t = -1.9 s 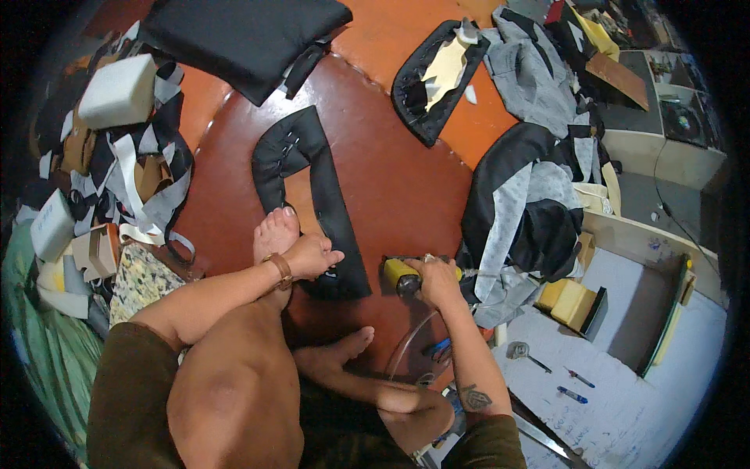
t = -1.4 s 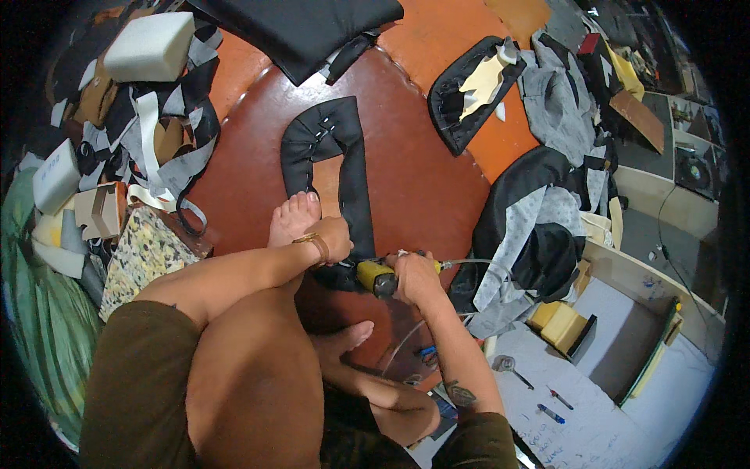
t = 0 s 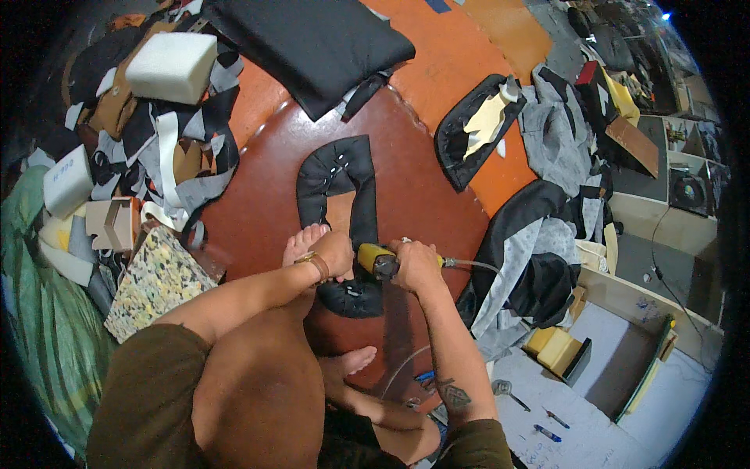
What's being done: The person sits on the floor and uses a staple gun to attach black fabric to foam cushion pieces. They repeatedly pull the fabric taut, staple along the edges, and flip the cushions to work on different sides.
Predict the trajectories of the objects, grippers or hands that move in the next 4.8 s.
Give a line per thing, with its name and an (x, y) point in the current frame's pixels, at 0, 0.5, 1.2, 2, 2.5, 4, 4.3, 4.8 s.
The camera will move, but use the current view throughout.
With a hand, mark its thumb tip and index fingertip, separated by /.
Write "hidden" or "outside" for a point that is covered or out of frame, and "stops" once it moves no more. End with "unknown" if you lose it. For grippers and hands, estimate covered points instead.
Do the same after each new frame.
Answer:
yellow pneumatic staple gun: (383, 261) (427, 276) (425, 271) (402, 245) (412, 240) (400, 262) (419, 273) (437, 317)
narrow black padded panel with brown backing: (341, 223) (353, 230) (367, 270) (362, 267) (363, 271) (361, 276) (375, 285) (375, 285)
left hand: (343, 253)/(324, 236) (359, 172)/(359, 151) (386, 223)/(370, 232) (372, 223)/(363, 229) (376, 234)/(363, 252) (367, 245)/(357, 244) (350, 249)/(337, 246) (207, 327)/(244, 310)
right hand: (398, 273)/(394, 253) (422, 291)/(429, 278) (422, 288)/(428, 275) (414, 261)/(411, 240) (415, 254)/(415, 233) (409, 279)/(409, 259) (422, 288)/(429, 267) (386, 343)/(396, 334)

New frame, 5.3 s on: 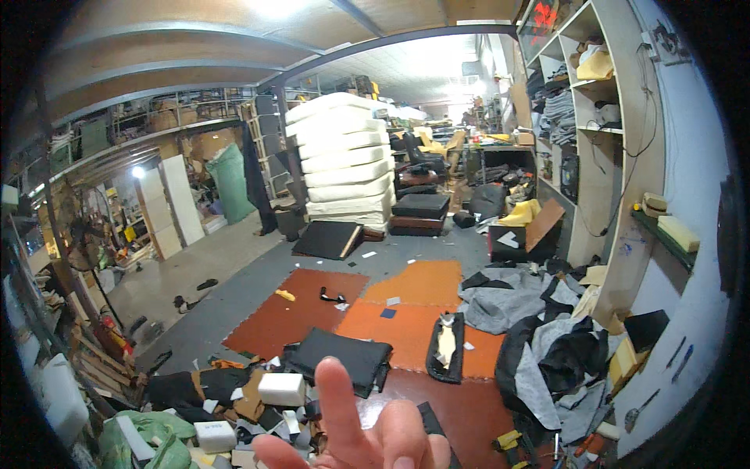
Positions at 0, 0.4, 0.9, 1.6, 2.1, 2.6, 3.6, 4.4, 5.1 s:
narrow black padded panel with brown backing: (432, 424) (432, 424) (432, 424) (432, 424) (432, 424) (432, 424) (432, 424) (421, 449) (461, 392)
left hand: (255, 432)/(310, 340) (258, 467)/(287, 368) (260, 468)/(303, 370) outside/(300, 388) outside/(344, 373) outside/(281, 412) (280, 400)/(292, 328) (370, 315)/(372, 318) (415, 320)/(438, 332)
right hand: outside outside outside outside outside outside outside outside (472, 439)/(466, 431)

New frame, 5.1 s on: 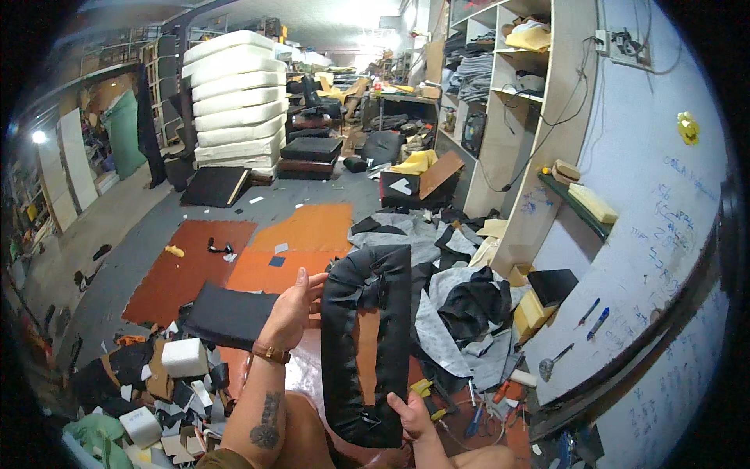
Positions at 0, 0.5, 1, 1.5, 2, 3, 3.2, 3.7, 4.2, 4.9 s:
narrow black padded panel with brown backing: (367, 346) (361, 272) (330, 270) (327, 289) (342, 300) (340, 298) (334, 288) (298, 311) (250, 338) (367, 308)
left hand: (305, 269)/(334, 281) (332, 276)/(337, 281) (280, 269)/(309, 272) (309, 281)/(337, 283) (300, 266)/(329, 269) (278, 265)/(315, 254) (270, 266)/(310, 251) (262, 277)/(301, 268) (281, 305)/(302, 296) (388, 308)/(387, 308)
right hand: (389, 395)/(382, 386) (423, 383)/(439, 349) (496, 427)/(486, 406) (378, 389)/(360, 374) (398, 379)/(411, 353) (398, 375)/(411, 354) (396, 376)/(410, 353) (399, 382)/(401, 369) (411, 394)/(399, 359) (436, 370)/(443, 362)

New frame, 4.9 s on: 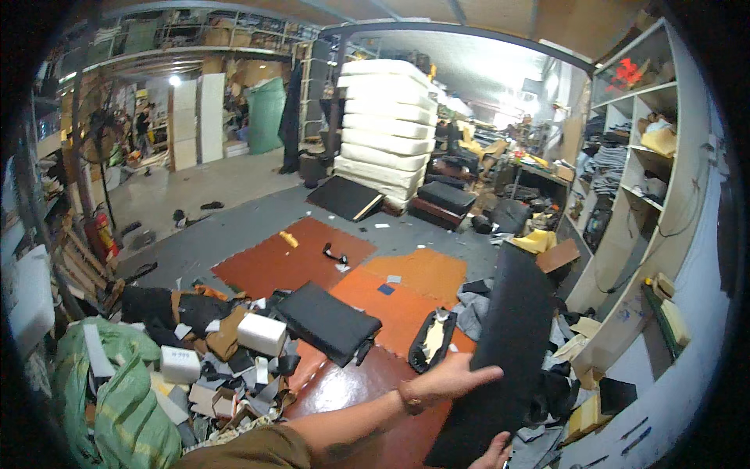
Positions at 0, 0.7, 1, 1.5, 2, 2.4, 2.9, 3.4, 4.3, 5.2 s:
narrow black padded panel with brown backing: (506, 358) (426, 250) (394, 210) (352, 161) (269, 217) stops
narrow black padded panel with cream backing: (434, 340) (434, 340) (434, 340) (434, 340) (434, 340) (434, 340) (434, 340) (477, 308) (400, 369) (406, 385)
left hand: (502, 365)/(494, 366) (496, 441)/(488, 437) (494, 452)/(486, 452) (372, 191)/(377, 205) (385, 354)/(382, 359) (415, 388)/(417, 377) (417, 368)/(422, 365) (417, 366)/(422, 364) (336, 398)/(332, 400) (353, 407)/(359, 414)
right hand: (506, 432)/(509, 430) (482, 415)/(482, 418) (469, 407)/(474, 408) (437, 400)/(452, 401) (403, 448)/(425, 458) outside outside outside outside outside

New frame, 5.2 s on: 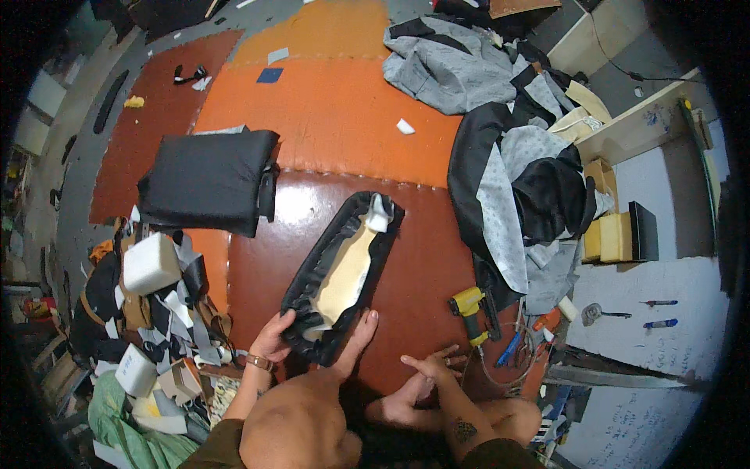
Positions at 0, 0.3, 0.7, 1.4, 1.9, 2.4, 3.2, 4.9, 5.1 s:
narrow black padded panel with cream backing: (345, 276) (348, 271) (359, 273) (389, 287) (141, 12) (116, 77) stops
large black cushion with plywood backing: (211, 181) (211, 181) (211, 181) (211, 181) (211, 181) (211, 181) (206, 177) (354, 301) (348, 303)
left hand: (291, 313)/(307, 307) (316, 323)/(315, 303) (291, 304)/(288, 287) (335, 310)/(344, 316) (91, 128)/(120, 104) (350, 326)/(349, 330) (231, 200)/(237, 210) (285, 272)/(284, 272) (277, 272)/(270, 266)
right hand: (401, 357)/(459, 347) (401, 357)/(459, 350) (401, 359)/(454, 349) (401, 359)/(440, 346) (398, 352)/(433, 338) (402, 352)/(433, 341) unknown

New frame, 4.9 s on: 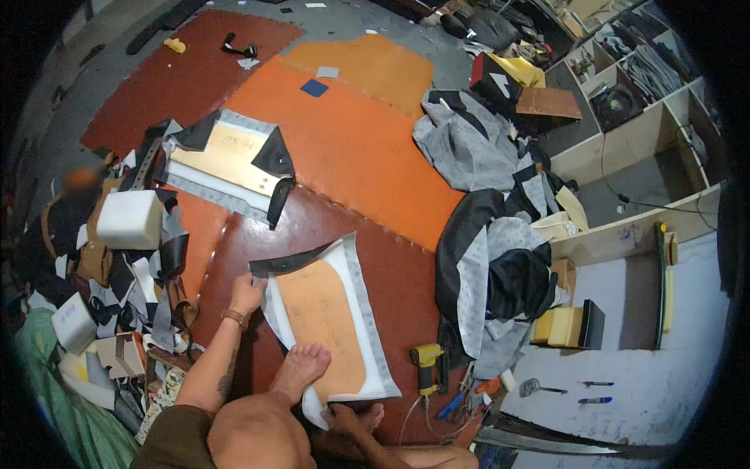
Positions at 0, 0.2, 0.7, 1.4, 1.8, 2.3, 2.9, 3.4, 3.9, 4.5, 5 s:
yellow pneumatic staple gun: (427, 363) (427, 363) (427, 363) (427, 363) (432, 355) (404, 345) (365, 336) (402, 311) stops
large black cushion with plywood backing: (323, 326) (325, 325) (327, 320) (321, 315) (320, 322) (320, 322) (322, 324) (323, 321) (319, 332) (318, 335) (318, 347)
left hand: (265, 278)/(263, 277) (261, 276)/(255, 268) (340, 316)/(339, 329) (349, 329)/(335, 338) (344, 327)/(331, 332) (344, 326)/(330, 324) (331, 319)/(328, 320) (315, 264)/(305, 256) (308, 287)/(295, 267) (320, 308)/(324, 317) (326, 282)/(318, 306)
right hand: (328, 407)/(334, 406) (371, 372)/(371, 373) (362, 340)/(368, 345) (356, 352)/(360, 356) (428, 365)/(455, 352) (414, 355)/(410, 334) (382, 344)/(369, 324) (395, 337)/(409, 320) (354, 370)/(371, 353) (339, 266)/(362, 250) (322, 313)/(325, 314)

